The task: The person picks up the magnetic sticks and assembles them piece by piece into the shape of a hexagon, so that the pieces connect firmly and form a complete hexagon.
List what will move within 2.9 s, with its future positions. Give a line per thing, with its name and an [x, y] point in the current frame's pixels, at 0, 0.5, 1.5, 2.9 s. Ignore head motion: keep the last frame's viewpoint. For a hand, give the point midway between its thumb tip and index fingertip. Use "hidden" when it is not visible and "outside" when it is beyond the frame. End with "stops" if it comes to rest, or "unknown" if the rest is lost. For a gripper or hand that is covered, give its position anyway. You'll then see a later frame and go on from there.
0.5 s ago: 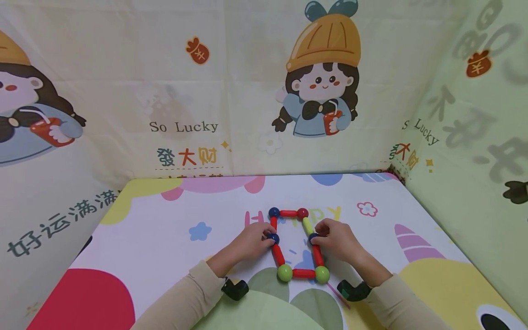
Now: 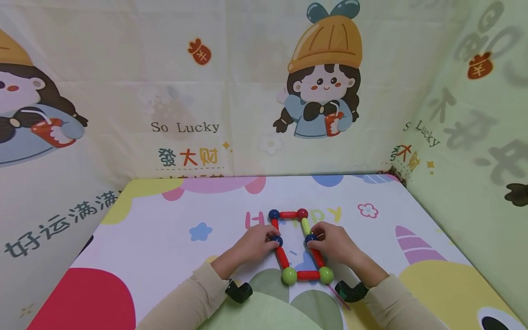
ring of magnetic sticks and balls: [297, 244] [303, 241] [307, 238] [308, 237]
right hand: [310, 242] [315, 238] [331, 235] [337, 233]

